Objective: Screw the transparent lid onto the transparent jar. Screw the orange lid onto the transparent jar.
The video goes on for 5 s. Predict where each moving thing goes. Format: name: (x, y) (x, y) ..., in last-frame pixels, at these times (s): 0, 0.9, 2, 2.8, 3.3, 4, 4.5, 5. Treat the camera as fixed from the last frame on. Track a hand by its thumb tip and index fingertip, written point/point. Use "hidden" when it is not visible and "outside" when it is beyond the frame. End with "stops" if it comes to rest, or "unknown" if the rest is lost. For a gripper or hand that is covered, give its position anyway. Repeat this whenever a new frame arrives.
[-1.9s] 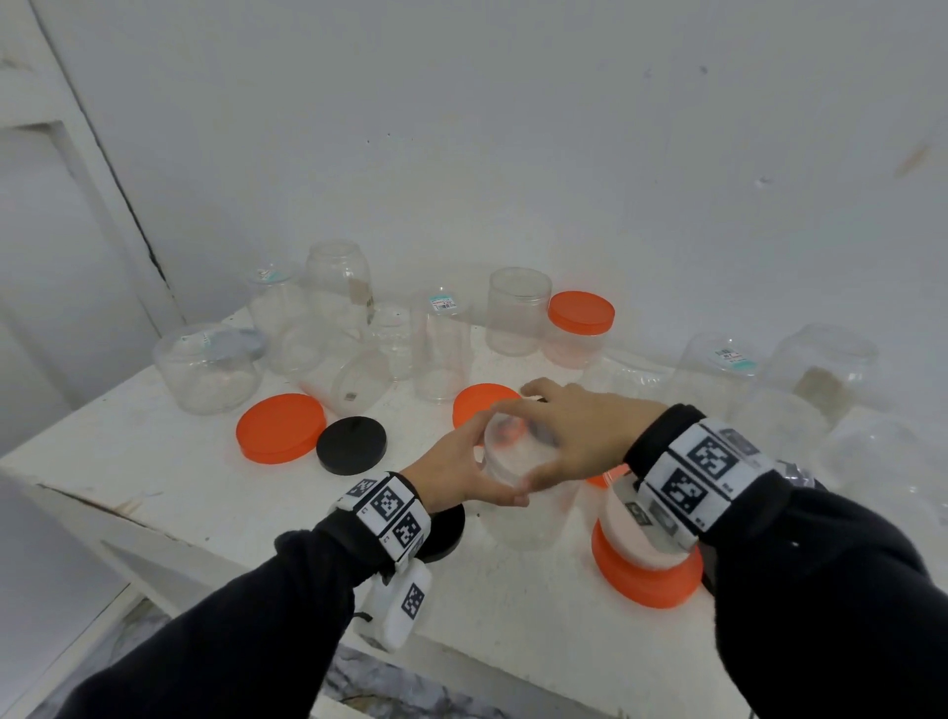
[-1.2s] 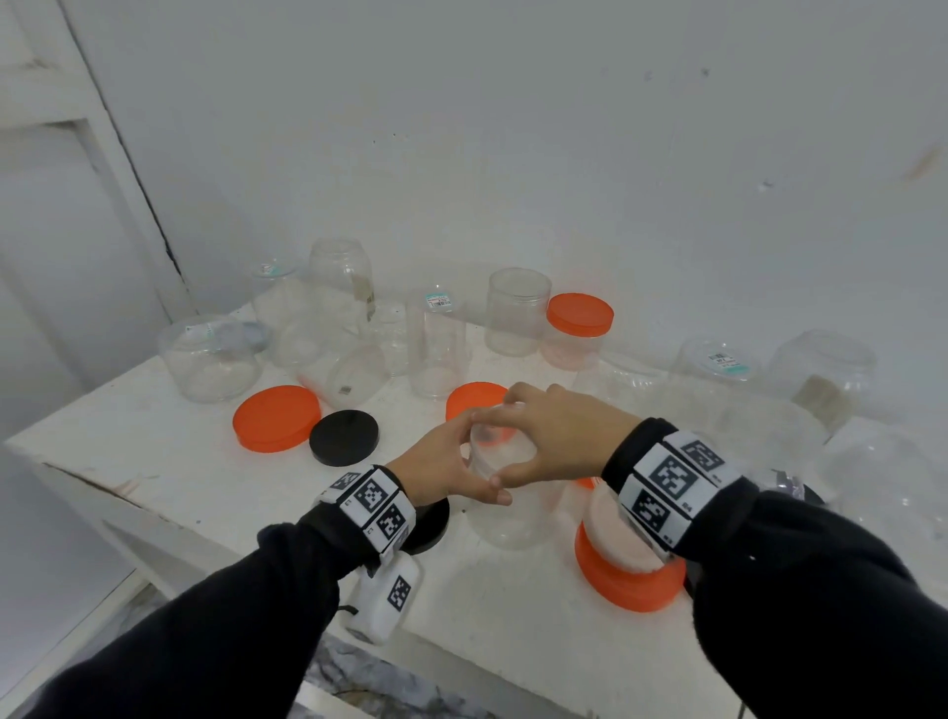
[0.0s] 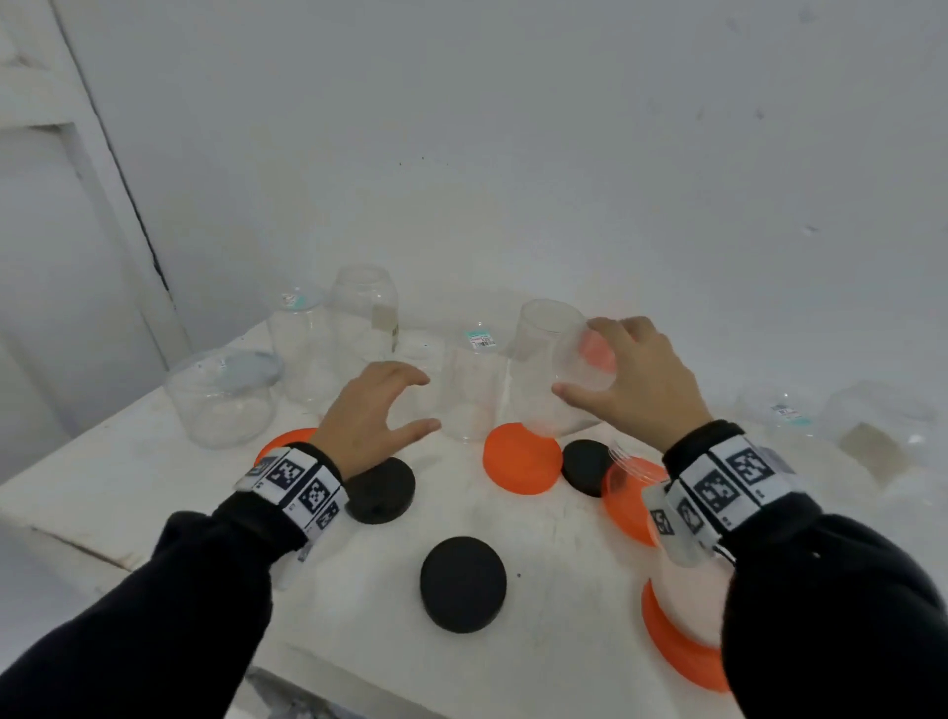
transparent lid: (587, 356) (547, 346) (553, 353) stops
transparent jar: (557, 388) (538, 385) (545, 390) stops
orange lid: (521, 457) (521, 457) (521, 457) (528, 462) (530, 467) (553, 463) (528, 446) (517, 454)
short transparent jar: (821, 540) (821, 540) (821, 540) (777, 536) (763, 539) (767, 487) (607, 487) (561, 495)
left hand: (443, 422)/(431, 383) (395, 414)/(400, 366) (399, 418)/(401, 367) (535, 485)/(553, 431) (541, 507)/(555, 436) (570, 509)/(567, 421) (556, 505)/(540, 398) (539, 507)/(528, 405)
right hand: (554, 385)/(585, 323) (538, 385)/(546, 348) (496, 388)/(506, 352) (776, 573)/(777, 477) (797, 602)/(762, 474) (795, 567)/(833, 451) (614, 546)/(657, 451) (549, 541)/(595, 467)

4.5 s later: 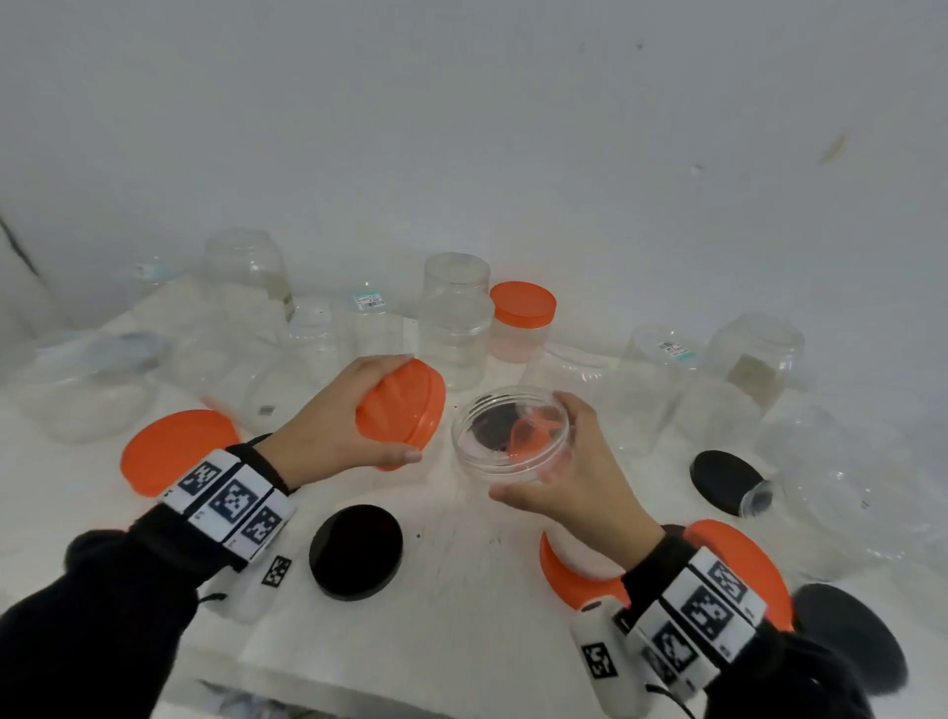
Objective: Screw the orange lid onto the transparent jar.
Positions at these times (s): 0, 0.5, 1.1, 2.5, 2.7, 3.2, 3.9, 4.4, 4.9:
orange lid: (400, 405) (392, 415) (463, 444) (470, 468) (469, 471) (473, 475) stops
short transparent jar: (512, 440) (464, 451) (473, 473) (463, 500) (462, 503) (464, 507) (460, 508) (467, 510) (469, 511)
left hand: (423, 462)/(417, 354) (408, 466)/(406, 363) (466, 496)/(480, 399) (480, 530)/(457, 427) (477, 526)/(460, 431) (478, 531)/(468, 426) (477, 531)/(464, 430) stops
right hand: (491, 496)/(537, 398) (435, 500)/(490, 421) (453, 521)/(490, 431) (481, 522)/(447, 417) (491, 520)/(430, 419) (514, 515)/(426, 437) (479, 531)/(434, 426) (441, 505)/(444, 422) (445, 505)/(446, 421)

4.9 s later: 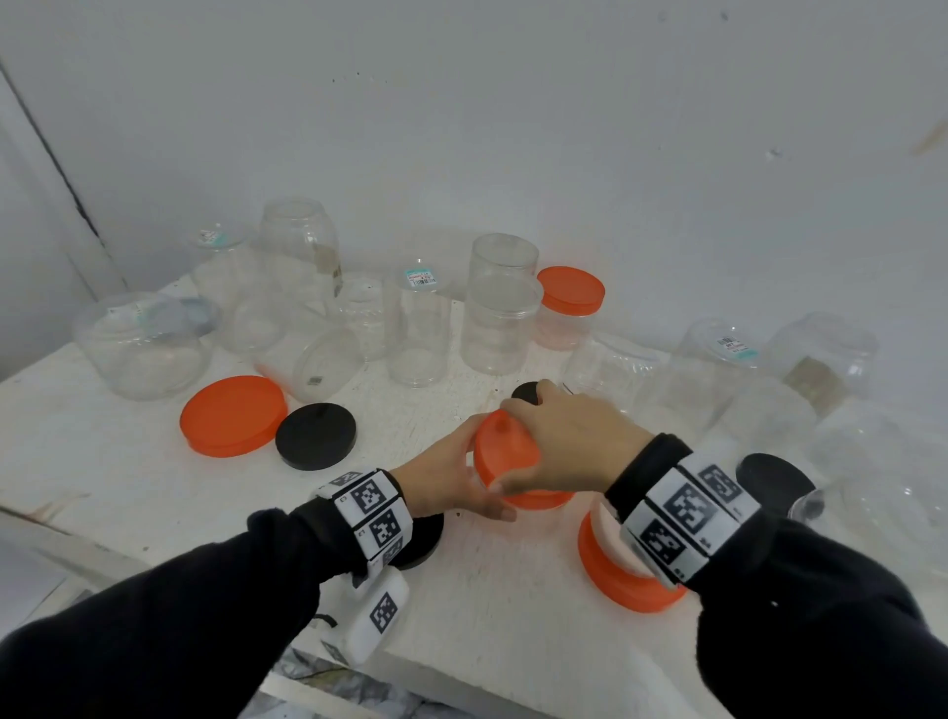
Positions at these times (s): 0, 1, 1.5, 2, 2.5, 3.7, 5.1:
orange lid: (523, 458) (519, 456) (519, 459) (518, 459) (582, 365) (643, 280) (633, 316)
short transparent jar: (514, 494) (511, 490) (511, 494) (511, 491) (548, 405) (629, 314) (620, 349)
left hand: (520, 518)/(510, 417) (517, 518)/(508, 418) (510, 518)/(509, 422) (515, 526)/(510, 423) (506, 388)/(510, 322) (463, 294)/(455, 290) (463, 295)/(455, 284)
right hand: (493, 486)/(494, 403) (489, 495)/(473, 404) (483, 483)/(485, 402) (479, 479)/(489, 401) (546, 374)/(561, 302) (609, 278)/(652, 249) (586, 269)/(597, 253)

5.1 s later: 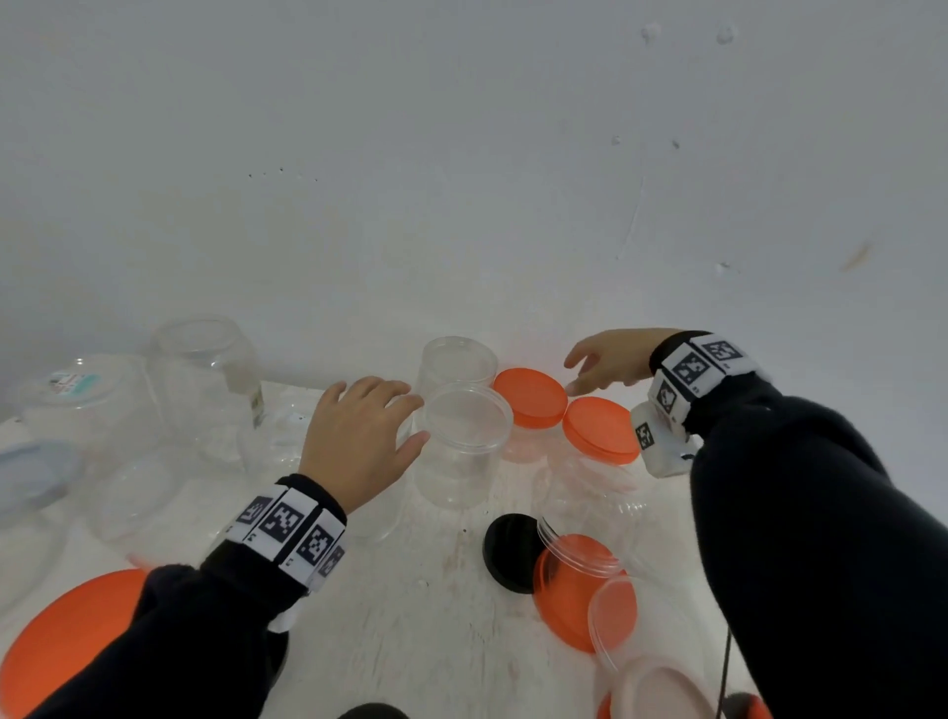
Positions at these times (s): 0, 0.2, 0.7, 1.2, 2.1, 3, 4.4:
orange lid: (584, 592) (584, 592) (584, 592) (584, 592) (584, 592) (584, 592) (570, 573)
short transparent jar: (587, 513) (587, 513) (581, 512) (578, 508) (463, 588) (467, 604) (791, 679)
left hand: (424, 434)/(412, 416) (420, 441)/(412, 413) (421, 435)/(412, 411) (425, 431)/(414, 408) (149, 581)/(152, 576) (131, 684)/(119, 579) (557, 622)/(580, 525)
right hand: (561, 393)/(565, 366) (571, 452)/(552, 404) (599, 547)/(548, 448) (606, 551)/(549, 453) (444, 679)/(494, 544) (440, 687)/(489, 553) outside/(845, 644)

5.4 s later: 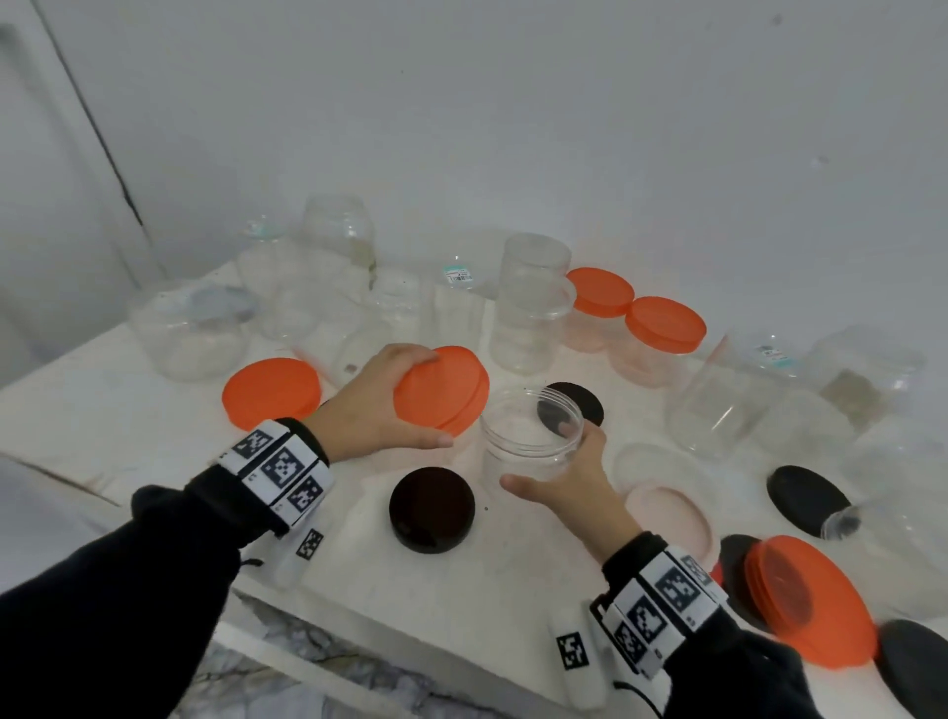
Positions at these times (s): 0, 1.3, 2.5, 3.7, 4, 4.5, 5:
orange lid: (441, 391) (571, 451) (556, 458) stops
short transparent jar: (529, 440) (562, 495) (544, 492) stops
left hand: (450, 442)/(444, 349) (561, 524)/(540, 383) (553, 512)/(549, 417) stops
right hand: (498, 480)/(560, 412) (579, 519)/(620, 407) (584, 508)/(509, 423) (554, 506)/(510, 414) (529, 488)/(522, 397) (531, 495)/(522, 405) (556, 513)/(509, 416)

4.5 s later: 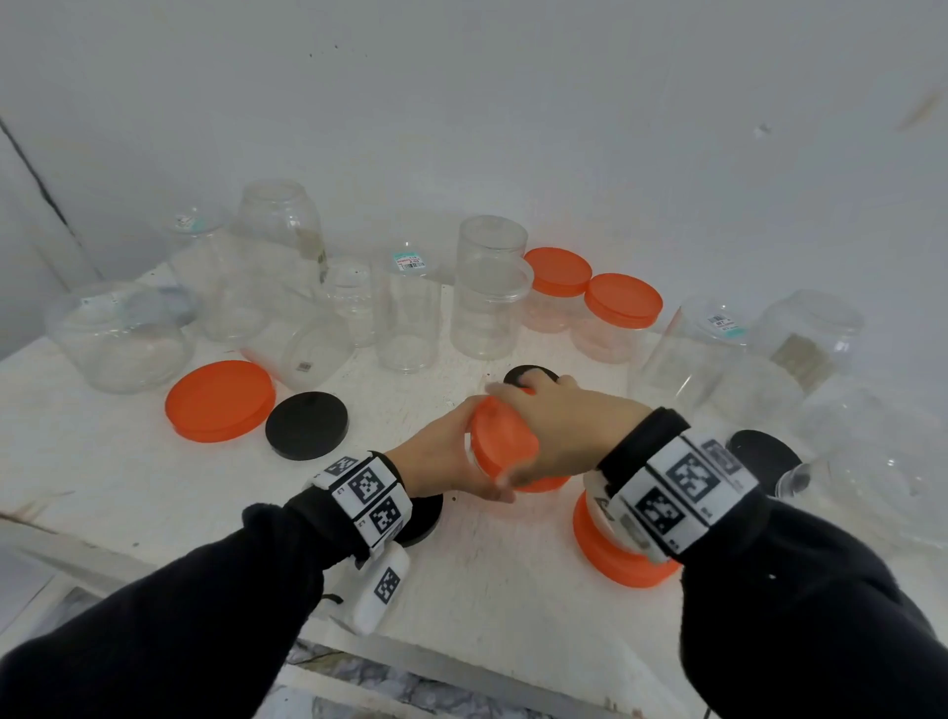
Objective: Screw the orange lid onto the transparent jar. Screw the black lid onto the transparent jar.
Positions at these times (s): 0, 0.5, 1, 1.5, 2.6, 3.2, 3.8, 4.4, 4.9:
orange lid: (518, 442) (515, 447) (514, 443) (515, 443) (581, 313) (572, 313) (561, 309) stops
short transparent jar: (511, 479) (508, 481) (507, 479) (508, 480) (565, 347) (559, 347) stops
left hand: (518, 501)/(506, 399) (519, 501)/(510, 402) (520, 501)/(506, 401) (513, 501)/(503, 402) (447, 267)/(442, 246) (445, 291)/(441, 263) (446, 283)/(442, 262) (446, 288)/(442, 266) (454, 280)/(440, 254)
right hand: (494, 483)/(483, 392) (520, 498)/(469, 404) (505, 496)/(469, 397) (484, 482)/(484, 391) (553, 345)/(579, 268) (548, 343)/(568, 276) (542, 331)/(540, 294) (573, 315)/(569, 279) (670, 353)/(683, 298)

